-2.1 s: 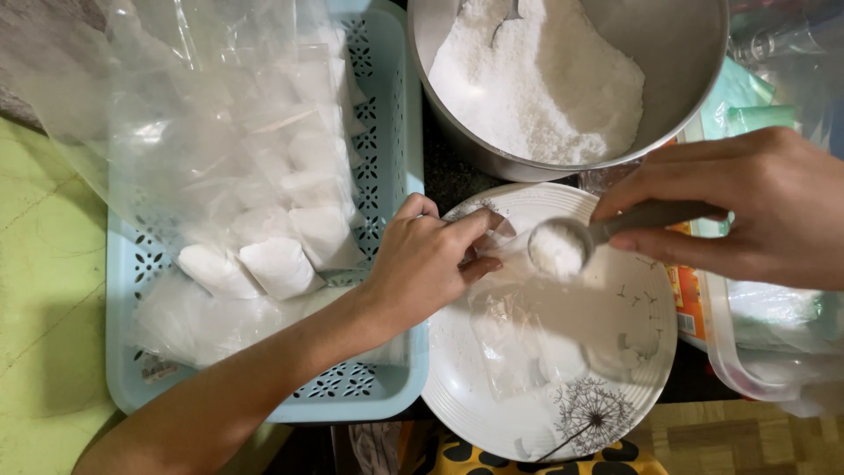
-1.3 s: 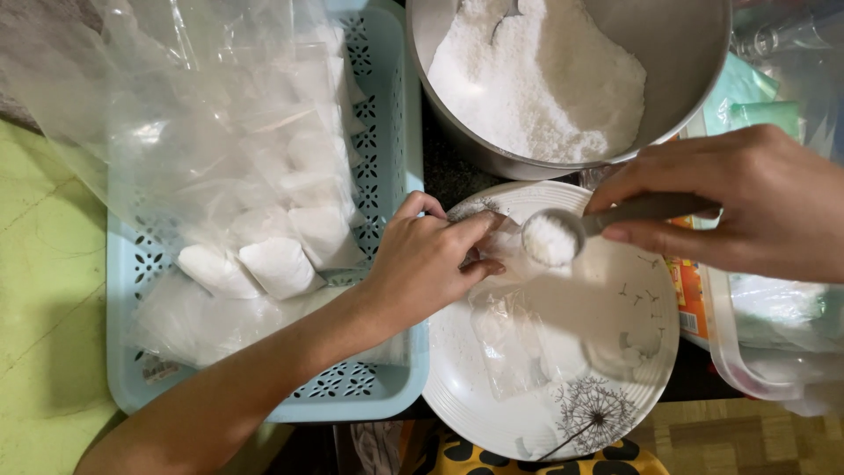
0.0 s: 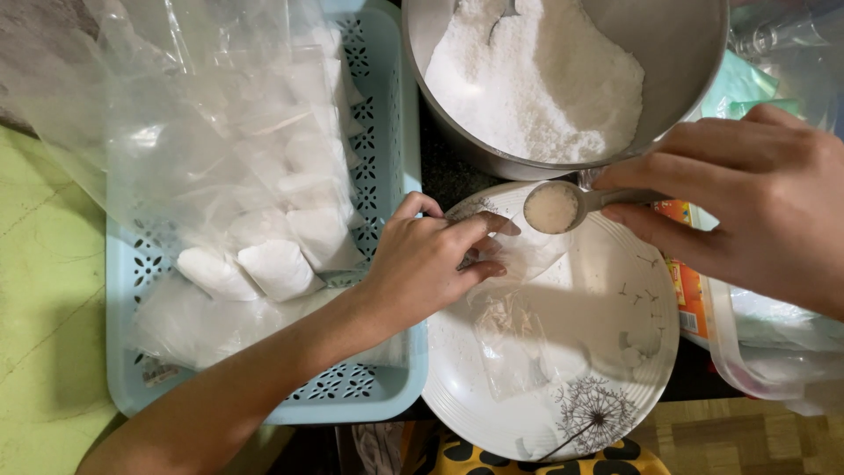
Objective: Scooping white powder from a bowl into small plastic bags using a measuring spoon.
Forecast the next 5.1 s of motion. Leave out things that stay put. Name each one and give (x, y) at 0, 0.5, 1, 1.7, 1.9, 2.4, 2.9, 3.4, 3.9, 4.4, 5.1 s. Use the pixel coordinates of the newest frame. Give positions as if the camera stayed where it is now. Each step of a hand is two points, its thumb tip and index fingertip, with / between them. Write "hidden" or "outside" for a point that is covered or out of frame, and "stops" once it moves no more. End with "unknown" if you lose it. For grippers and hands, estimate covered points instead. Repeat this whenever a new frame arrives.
gray measuring spoon: (596, 201) (569, 225) (552, 42) (550, 111) (569, 103) (600, 186) (570, 209) (579, 110) (529, 91) (552, 111) (600, 189)
right hand: (612, 207)/(601, 178) (613, 213)/(589, 214) (577, 26)/(550, 21) (567, 108)/(556, 102) (596, 104)/(576, 94) (615, 191)/(595, 168) (590, 190)/(601, 192) (592, 107)/(611, 94) (565, 68)/(537, 83) (576, 110)/(558, 103) (621, 198)/(597, 175)

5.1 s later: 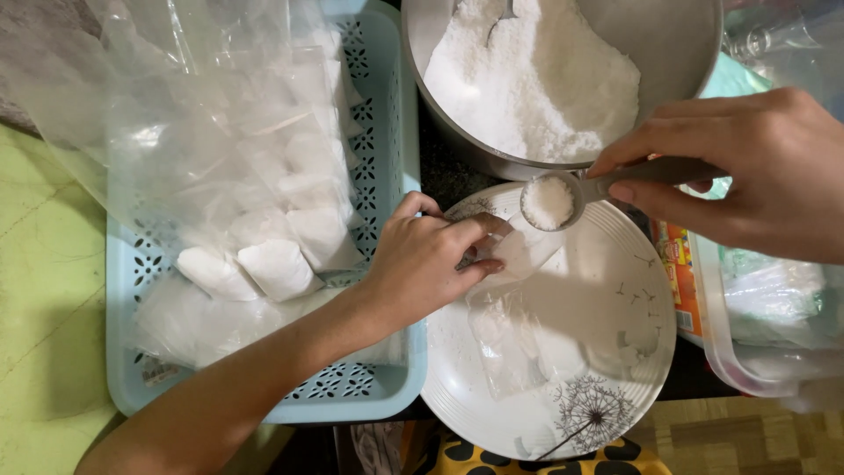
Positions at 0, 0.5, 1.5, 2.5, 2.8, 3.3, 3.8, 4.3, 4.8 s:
gray measuring spoon: (601, 186) (557, 216) (530, 105) (593, 185) (567, 210) (576, 117) (552, 102) (552, 109) (552, 109)
small clear plastic bag: (509, 301) (510, 302) (503, 299) (509, 298) (510, 298) (509, 299) (498, 305) (494, 296) (494, 253)
left hand: (506, 265)/(497, 233) (512, 266)/(492, 236) (509, 266)/(503, 228) (506, 266)/(502, 227) (512, 268)/(477, 244) (519, 282)/(507, 231) (500, 237)/(475, 264) (493, 246)/(483, 253) (493, 236)/(537, 235)
right hand: (622, 195)/(598, 172) (594, 202)/(579, 202) (562, 89)/(528, 100) (636, 178)/(590, 164) (611, 198)/(585, 191) (617, 97)/(593, 95) (595, 76)/(570, 66) (527, 279)/(500, 201) (513, 263)/(510, 244)

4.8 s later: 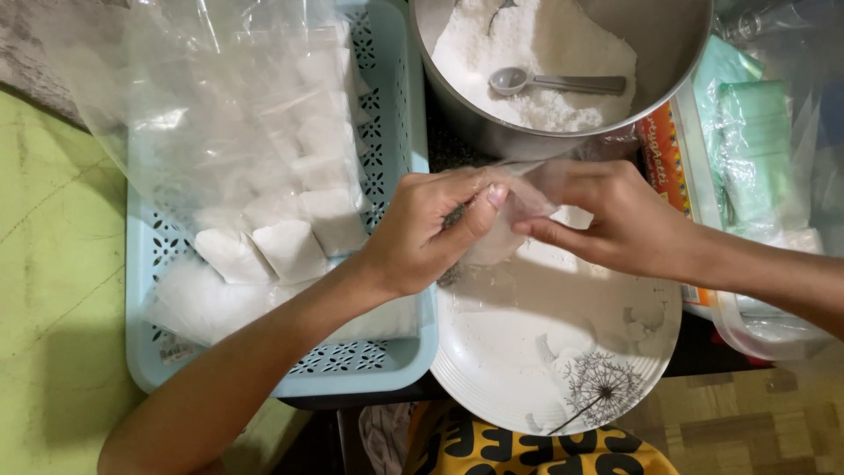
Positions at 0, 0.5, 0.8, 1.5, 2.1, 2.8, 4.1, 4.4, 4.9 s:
gray measuring spoon: (554, 83) (554, 83) (554, 83) (554, 83) (554, 83) (554, 83) (548, 79) (540, 52) (556, 28)
small clear plastic bag: (501, 222) (562, 167) (562, 154) (523, 249) (521, 246) (532, 254) (544, 256) (544, 251) (536, 249)
left hand: (501, 195)/(543, 198) (528, 232)/(527, 200) (511, 201)/(520, 190) (515, 210)/(517, 194) (520, 214)/(504, 198) (532, 242)/(519, 227) (523, 232)/(514, 212) (524, 228)/(514, 211) (523, 218)/(517, 205)
right hand: (519, 234)/(516, 218) (592, 172)/(574, 175) (567, 190)/(537, 177) (535, 259)/(541, 255) (531, 243)/(555, 170) (559, 202)/(589, 182) (562, 76)/(569, 69) (569, 36)/(587, 51) (643, 31)/(647, 39)

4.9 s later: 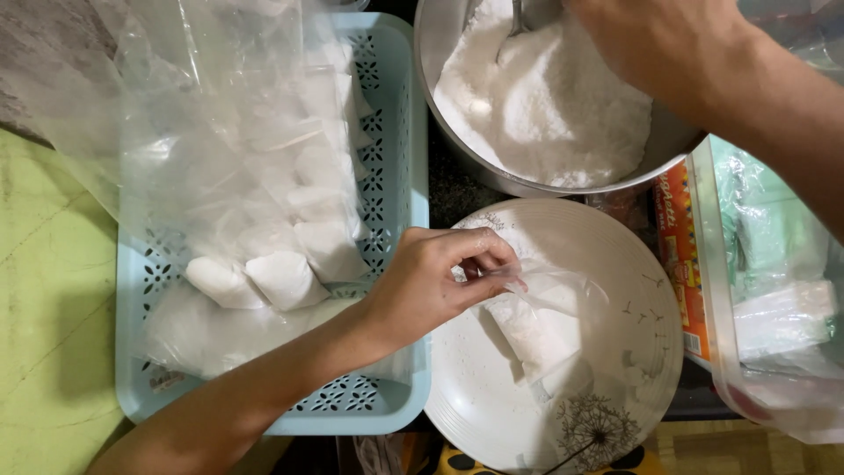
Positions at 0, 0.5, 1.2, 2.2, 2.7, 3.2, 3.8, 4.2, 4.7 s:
gray measuring spoon: (573, 67) (594, 42) (566, 138) (642, 252) (605, 239) (552, 89) (581, 128) (640, 179) (614, 219)
right hand: (667, 63)/(669, 73) (652, 12)/(649, 26) (575, 142)/(569, 129) (667, 265)/(635, 225) (654, 237)/(613, 222) (573, 78)/(554, 74) (604, 116)/(587, 110) (650, 190)/(624, 151) (639, 227)/(631, 192)

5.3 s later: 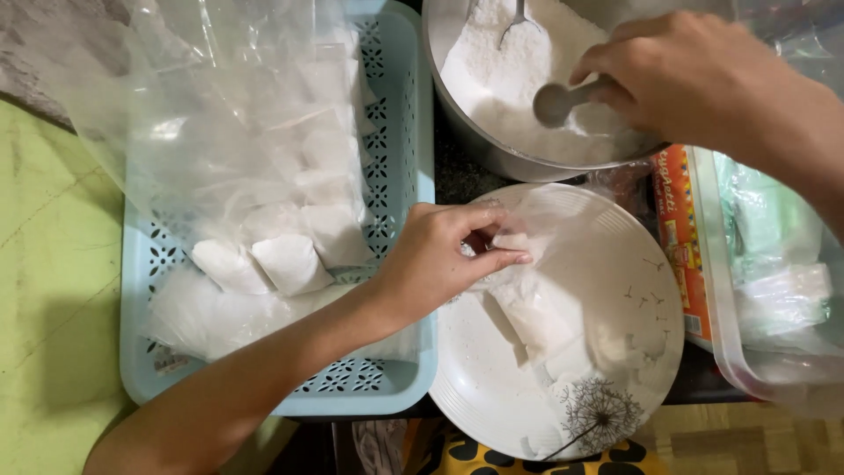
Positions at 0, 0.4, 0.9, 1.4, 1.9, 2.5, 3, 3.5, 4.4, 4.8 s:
gray measuring spoon: (585, 94) (565, 97) stops
small clear plastic bag: (535, 281) (535, 289) (565, 281) (586, 257) (597, 206) (565, 216) (561, 230) (338, 239) (316, 263) (327, 291)
left hand: (530, 263)/(523, 231) (529, 256)/(520, 238) (543, 305)/(544, 252) (532, 280)/(544, 277) (534, 297)/(535, 251) (533, 308)/(543, 224) (310, 87)/(350, 74) (169, 72)/(270, 112) (148, 105)/(290, 133) (439, 257)/(425, 259)
right hand: (604, 89)/(581, 81) (583, 169)/(566, 138) (579, 248)/(611, 244) (561, 298)/(565, 234) (590, 221)/(605, 196) (584, 197)/(570, 211) (562, 223)/(540, 240) (330, 195)/(339, 218) (315, 221)/(320, 236) (417, 317)/(432, 303)

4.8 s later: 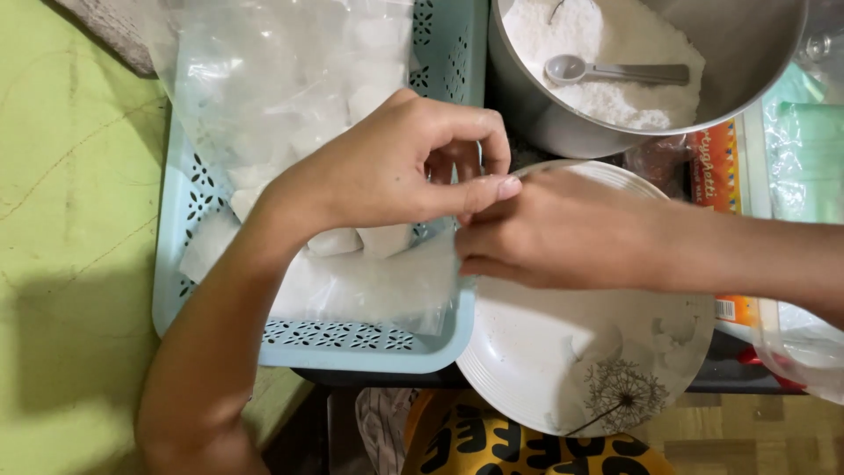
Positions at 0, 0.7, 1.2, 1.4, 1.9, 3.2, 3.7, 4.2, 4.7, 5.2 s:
small clear plastic bag: (376, 288) (376, 288) (371, 285) (378, 281) (495, 243) (558, 267) (574, 268) (601, 277) (599, 292) (589, 281)
left hand: (512, 192)/(494, 195) (399, 268)/(424, 235) (408, 275)/(420, 247) (414, 292)/(430, 238) (466, 248)/(452, 248) (526, 190)/(538, 184) (543, 217)/(558, 177) (551, 230)/(548, 190) (552, 234)/(553, 213) (557, 237)/(553, 221)
right hand: (465, 269)/(479, 257) (431, 299)/(450, 281) (429, 260)/(416, 271) (439, 250)/(441, 274) (635, 197)/(605, 221) (553, 250)/(552, 200) (574, 201)/(581, 199) (576, 210)/(587, 169) (582, 222)/(589, 225) (672, 74)/(681, 73)

